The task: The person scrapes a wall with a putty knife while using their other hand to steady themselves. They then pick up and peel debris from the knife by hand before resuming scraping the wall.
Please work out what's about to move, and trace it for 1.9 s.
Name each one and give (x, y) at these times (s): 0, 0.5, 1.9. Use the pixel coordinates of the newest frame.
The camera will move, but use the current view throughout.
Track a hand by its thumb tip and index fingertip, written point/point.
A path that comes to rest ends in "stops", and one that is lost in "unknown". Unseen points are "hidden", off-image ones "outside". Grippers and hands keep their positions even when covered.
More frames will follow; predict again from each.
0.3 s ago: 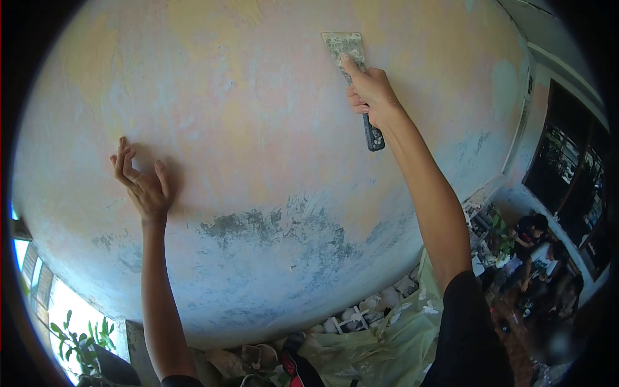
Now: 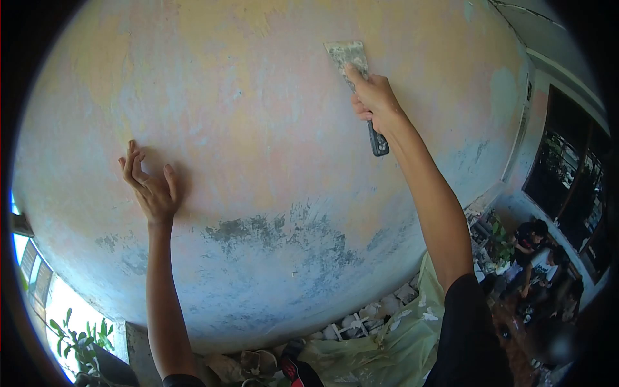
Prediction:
putty knife with black handle: (361, 90) (358, 96) outside
right hand: (345, 68)/(358, 90) (342, 69)/(357, 90) outside

